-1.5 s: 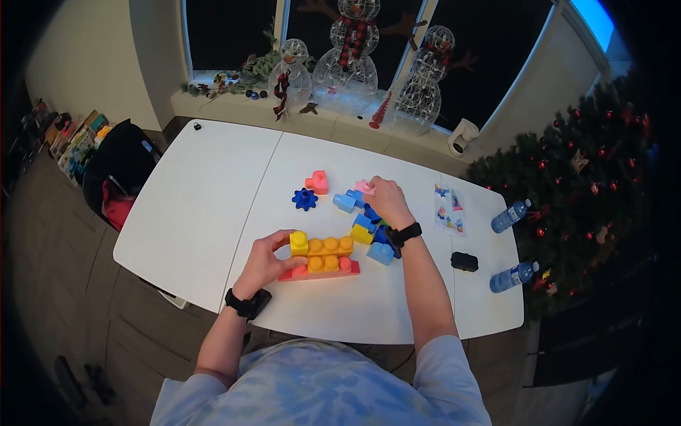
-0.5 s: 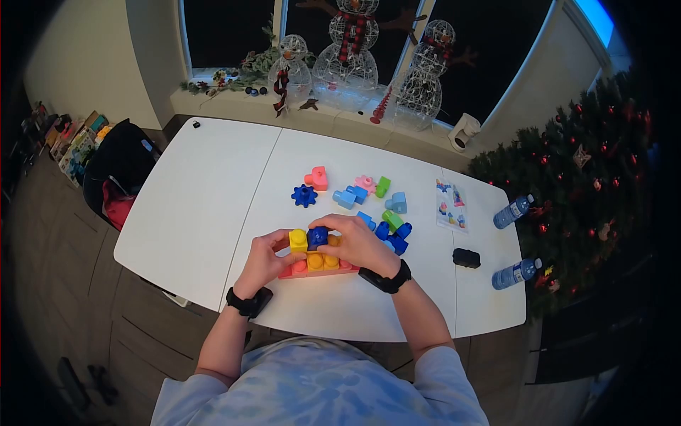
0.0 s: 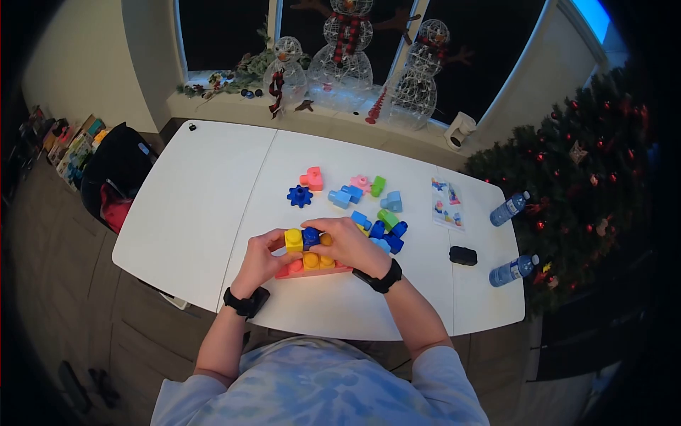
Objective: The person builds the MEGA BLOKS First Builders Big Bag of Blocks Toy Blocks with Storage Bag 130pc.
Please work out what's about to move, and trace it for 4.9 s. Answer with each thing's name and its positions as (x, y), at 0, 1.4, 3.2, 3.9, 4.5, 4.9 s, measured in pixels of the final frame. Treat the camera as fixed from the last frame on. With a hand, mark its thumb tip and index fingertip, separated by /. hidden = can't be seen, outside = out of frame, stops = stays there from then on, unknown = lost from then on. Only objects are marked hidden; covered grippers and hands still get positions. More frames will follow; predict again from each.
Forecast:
dark blue block: (377, 230) (333, 232) hidden (328, 236) stops
yellow block: (356, 231) (356, 231) (356, 231) (360, 222) (362, 200) (348, 232)
right hand: (311, 249)/(303, 224) (335, 241)/(338, 219) (370, 215)/(369, 203) (362, 230)/(362, 212) (357, 213)/(362, 198) (348, 240)/(346, 222)

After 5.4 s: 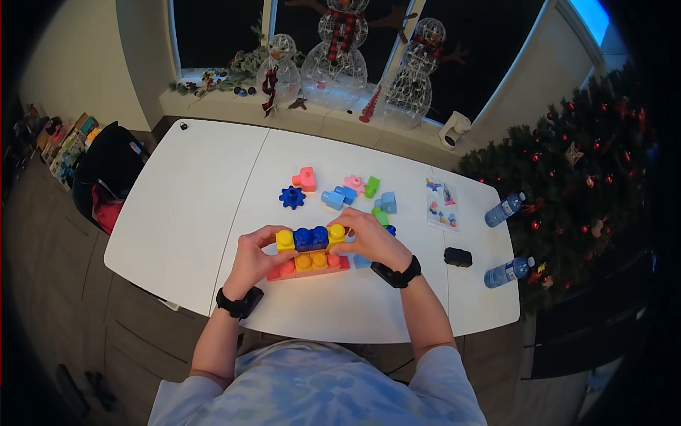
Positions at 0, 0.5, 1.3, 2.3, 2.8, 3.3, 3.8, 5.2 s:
lime green block: hidden (378, 216) (285, 232) stops
dark blue block: (390, 230) (390, 230) (390, 230) (374, 230) (369, 231) (306, 227) stops
dark blue block: (369, 243) (369, 243) (369, 243) (369, 243) (369, 243) (369, 243) (369, 243) (322, 227)
right hand: (334, 246)/(334, 225) (375, 219)/(382, 207) (290, 241)/(285, 218) (369, 232)/(380, 222) (363, 231)/(377, 215) (309, 234)/(306, 207) (313, 235)/(314, 209) (324, 235)/(323, 210)

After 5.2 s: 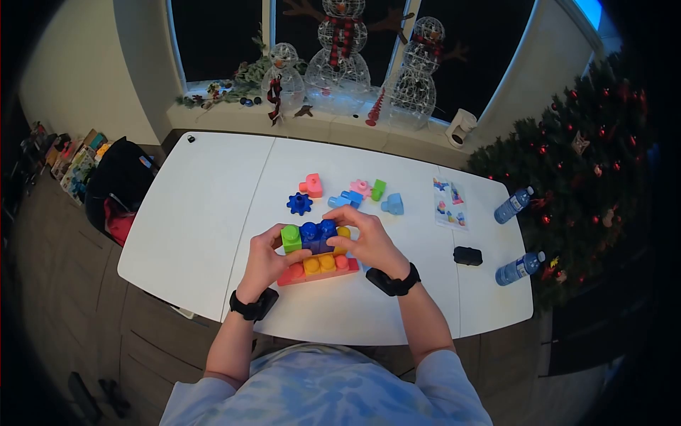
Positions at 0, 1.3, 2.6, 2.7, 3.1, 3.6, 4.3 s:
block tower with long red base: (318, 261) (317, 262) (317, 260) (317, 260) (319, 260) (310, 250) (308, 237)
yellow block: (343, 234) (343, 239) (341, 248) (341, 248) (342, 248) (332, 238) (329, 224)
lime green block: (292, 237) (292, 239) (291, 239) (291, 238) (289, 239) (280, 227) (277, 213)
dark blue block: (309, 235) (310, 237) (310, 236) (310, 236) (309, 236) (299, 224) (296, 209)
dark blue block: (327, 231) (328, 234) (327, 234) (327, 234) (326, 233) (315, 220) (313, 206)
lime green block: (378, 190) (376, 189) (345, 231) (345, 231) (344, 230) (333, 218) (329, 204)
medium blue block: (352, 198) (352, 198) (352, 198) (352, 198) (352, 198) (352, 198) (387, 241)
small light blue block: (338, 202) (338, 202) (338, 202) (338, 202) (340, 204) (366, 240) (366, 240)
left hand: (310, 251)/(299, 229) (309, 251)/(297, 231) (309, 251)/(298, 230) (309, 251)/(298, 230) (308, 251)/(298, 231) (298, 240)/(289, 223) (297, 225)/(287, 208)
right hand: (329, 239)/(327, 215) (373, 197)/(375, 183) (348, 245)/(345, 221) (357, 233)/(353, 208) (349, 209)/(333, 189) (384, 217)/(372, 208) (390, 242)/(390, 227)

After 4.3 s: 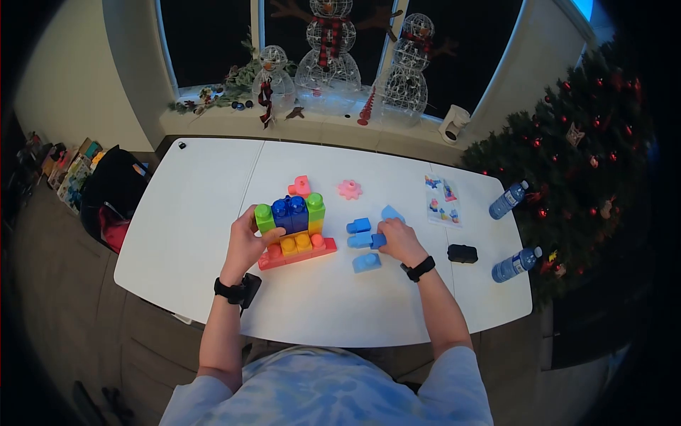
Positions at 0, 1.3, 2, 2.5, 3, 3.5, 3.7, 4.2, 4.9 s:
dark blue block: (281, 212) hidden (285, 225) (284, 228) hidden hidden hidden (285, 224) (285, 226)
medium blue block: (378, 241) (280, 201) (282, 201) (282, 202) (281, 206) (281, 207) (281, 206) stops
medium blue block: (359, 226) (359, 226) (343, 182) (297, 196) (300, 201) (300, 203) (301, 202) stops
dark blue gear: (288, 199) (288, 199) (288, 199) (288, 199) (288, 199) (295, 205) (327, 205) (352, 232) (352, 232)
left hand: (283, 228)/(273, 211) (285, 222)/(271, 193) (285, 217)/(276, 197) stops
right hand: (381, 242)/(380, 227) (306, 188)/(301, 156) (345, 199)/(346, 179) (302, 211)/(299, 185) (314, 175)/(305, 154) (306, 217)/(287, 205) (336, 213)/(318, 204) (378, 202)/(366, 188) (362, 250)/(358, 236)

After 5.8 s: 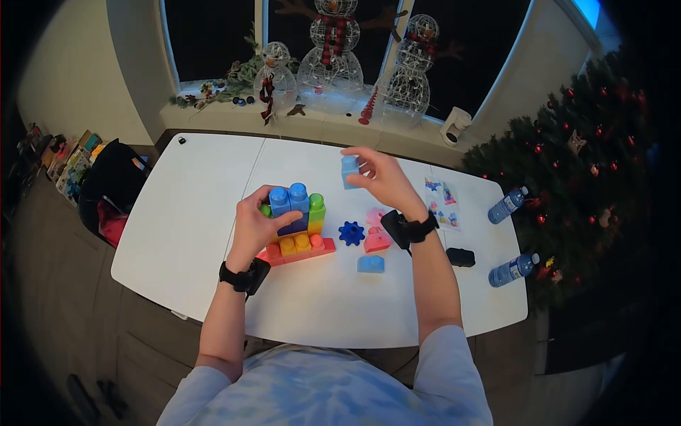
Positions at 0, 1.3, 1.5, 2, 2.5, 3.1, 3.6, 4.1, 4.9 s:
small light blue block: (350, 171) (345, 210) (345, 210) (345, 210) (345, 210) (345, 210) (346, 209) (311, 149) (289, 170)
wide light blue rounded block: (370, 264) (370, 264) (370, 264) (369, 209) (285, 187) (284, 192) (289, 189) stops
right hand: (347, 183)/(344, 156) (400, 241)/(397, 221) (400, 236)/(402, 214) (367, 226)/(366, 194) (295, 192)/(273, 162) (295, 198)/(277, 162) (351, 202)/(353, 184) (305, 162)/(311, 122) (298, 183)/(296, 144)

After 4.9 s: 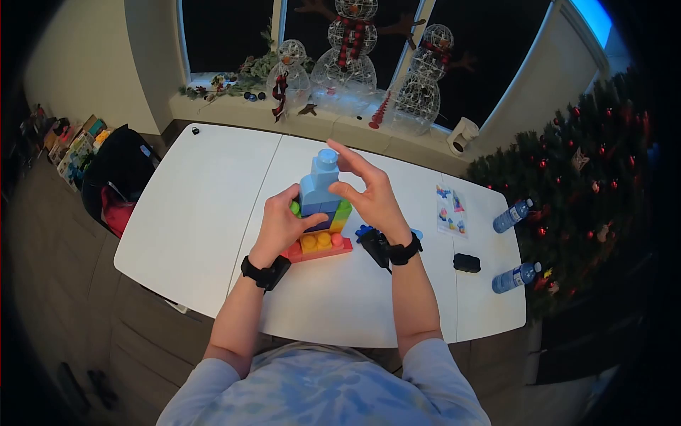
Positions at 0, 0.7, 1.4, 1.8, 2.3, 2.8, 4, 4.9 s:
block tower with long red base: (317, 231) (323, 178) stops
yellow block: (337, 225) (343, 175) stops
lime green block: (296, 208) (304, 149) (305, 156) stops
lime green block: (344, 209) (347, 156) stops
small light blue block: (325, 168) (328, 111) (334, 111) stops
wide light blue rounded block: (318, 192) (325, 132) stops
light blue gear-mount block: (417, 235) (414, 240) (429, 219) (406, 228) (368, 235) (362, 234) (327, 224) (341, 229)
dark blue gear: (363, 232) (363, 232) (375, 239) (363, 230) (344, 235) (336, 236) (313, 226) (332, 235)
left hand: (326, 215)/(309, 194) (329, 160)/(323, 135) (376, 234)/(384, 222) (362, 229)/(365, 220) (338, 232)/(344, 226) (330, 232)/(335, 224) (314, 227)/(308, 218) (398, 248)/(396, 228)
right hand: (334, 182)/(335, 143) (411, 240)/(412, 218) (419, 227)/(434, 209) (403, 234)/(405, 216) (363, 246)/(371, 219) (356, 250)/(362, 216) (384, 225)/(392, 202) (395, 222)/(391, 205)

